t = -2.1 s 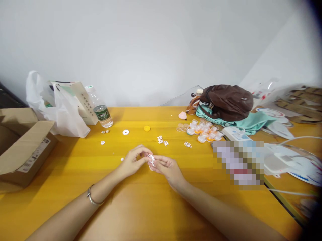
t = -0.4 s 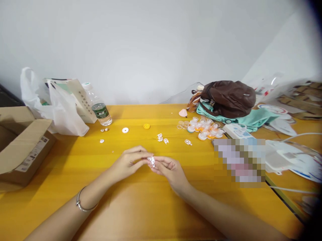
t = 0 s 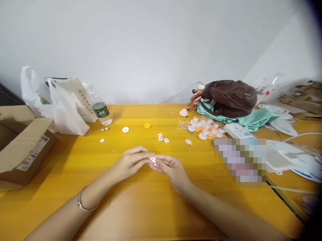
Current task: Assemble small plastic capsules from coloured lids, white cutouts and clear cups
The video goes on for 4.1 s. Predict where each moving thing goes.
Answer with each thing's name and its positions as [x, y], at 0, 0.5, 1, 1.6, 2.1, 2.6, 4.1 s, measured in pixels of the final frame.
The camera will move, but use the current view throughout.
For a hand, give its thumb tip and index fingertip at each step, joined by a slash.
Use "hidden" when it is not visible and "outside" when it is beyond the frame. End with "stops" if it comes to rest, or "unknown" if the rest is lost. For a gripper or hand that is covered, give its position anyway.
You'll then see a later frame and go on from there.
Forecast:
left hand: [147, 161]/[155, 154] [148, 159]/[156, 154] [150, 160]/[156, 155] [151, 160]/[151, 158] [154, 144]/[156, 142] [156, 140]/[155, 141] [147, 163]/[154, 161]
right hand: [156, 161]/[152, 158] [156, 161]/[152, 158] [155, 162]/[152, 158] [157, 160]/[152, 157] [159, 159]/[157, 152] stops

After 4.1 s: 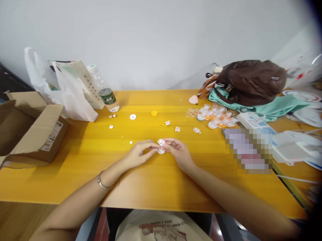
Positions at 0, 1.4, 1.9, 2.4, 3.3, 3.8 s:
white printed cutout figure: [161, 143] [162, 145] [163, 146] [162, 150] [162, 145] [160, 147]
right hand: [164, 145]/[164, 141] [166, 148]/[164, 142] [167, 148]/[166, 143] [166, 153]/[164, 146] [163, 148]/[164, 142] [163, 150]/[168, 142]

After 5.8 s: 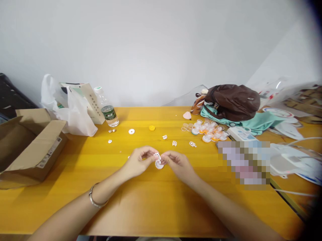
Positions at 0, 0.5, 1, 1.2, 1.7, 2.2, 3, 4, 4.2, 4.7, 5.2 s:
yellow lid with white insert: [159, 165] [159, 165] [160, 166] [160, 166] [161, 163] [163, 163] [167, 161] [162, 152] [161, 151] [161, 153] [163, 151]
white printed cutout figure: [157, 156] [159, 160] [159, 164] [160, 164] [160, 160] [162, 157] [167, 158] [161, 147] stops
clear plastic cup: [185, 127] [185, 127] [185, 127] [185, 127] [185, 127] [185, 127] [187, 126] [157, 142] [157, 142] [157, 144] [159, 145]
left hand: [158, 157]/[159, 156] [159, 161]/[161, 160] [159, 164]/[161, 166] [159, 165]/[161, 167] [159, 165]/[163, 158] [159, 161]/[161, 153] [190, 126]/[189, 125] [156, 145]/[160, 135] [156, 145]/[158, 136] [157, 145]/[160, 137] [160, 146]/[158, 137]
right hand: [163, 156]/[162, 160] [160, 170]/[159, 162] [159, 170]/[158, 163] [160, 170]/[159, 164] [159, 167]/[159, 160] [162, 166]/[160, 160] [167, 165]/[165, 153] [160, 157]/[158, 145] [159, 157]/[157, 144] [160, 156]/[157, 148] [160, 155]/[161, 146]

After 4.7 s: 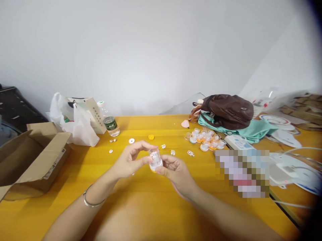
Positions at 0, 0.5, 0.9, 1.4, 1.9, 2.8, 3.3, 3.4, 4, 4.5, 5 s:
left hand: [152, 159]/[155, 150] [156, 159]/[154, 150] [152, 155]/[156, 141] [157, 162]/[155, 154] [151, 155]/[155, 149] [151, 152]/[155, 147] [152, 156]/[153, 149] [153, 158]/[151, 150] [152, 157]/[153, 152] [150, 154]/[156, 149] [148, 150]/[156, 145]
right hand: [156, 169]/[154, 160] [155, 168]/[157, 159] [156, 168]/[157, 159] [155, 170]/[157, 161] [158, 169]/[155, 161] [159, 163]/[153, 160] [158, 164]/[152, 158] [156, 166]/[152, 156] [157, 167]/[151, 163] [158, 163]/[151, 158] [157, 164]/[150, 156]

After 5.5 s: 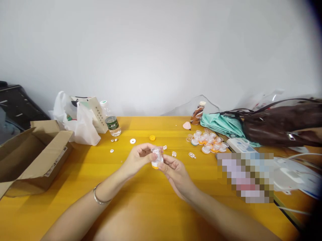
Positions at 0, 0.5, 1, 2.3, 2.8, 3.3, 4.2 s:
yellow lid with white insert: [157, 165] [158, 165] [158, 162] [157, 158] [178, 134] [182, 134] [187, 134]
white printed cutout figure: [157, 156] [157, 155] [156, 154] [156, 152] [180, 132] [183, 132] [187, 132]
clear plastic cup: [157, 155] [157, 155] [156, 153] [156, 152] [181, 131] [183, 131] [188, 131]
clear plastic cup: [190, 138] [190, 138] [190, 138] [190, 138] [190, 138] [190, 138] [166, 142]
left hand: [157, 155]/[159, 152] [156, 169]/[163, 157] [159, 166]/[164, 154] [156, 160]/[158, 150] [155, 189]/[161, 182] [154, 189]/[161, 184] [139, 165]/[143, 160]
right hand: [158, 164]/[154, 156] [160, 166]/[164, 152] [161, 163]/[169, 156] [158, 159]/[158, 147] [177, 134]/[179, 132] unknown

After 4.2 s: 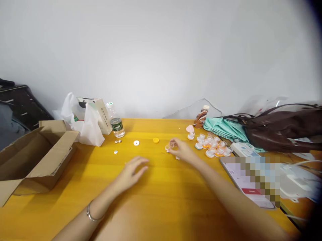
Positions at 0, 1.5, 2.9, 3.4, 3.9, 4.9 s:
clear plastic cup: [172, 145] [159, 153] stops
white disc with centre hole: [136, 143] [136, 143] [161, 182] stops
small white round piece: [116, 152] [161, 183] hidden hidden hidden hidden
left hand: [144, 167]/[147, 162] [161, 181]/[161, 177] [162, 189]/[164, 177] [128, 163]/[127, 161] [128, 163]/[128, 165] [160, 177]/[160, 179]
right hand: [171, 147]/[170, 143] [168, 200]/[163, 175] [166, 191]/[163, 172] [165, 187]/[162, 176] [166, 184]/[163, 175] [162, 179]/[162, 181]

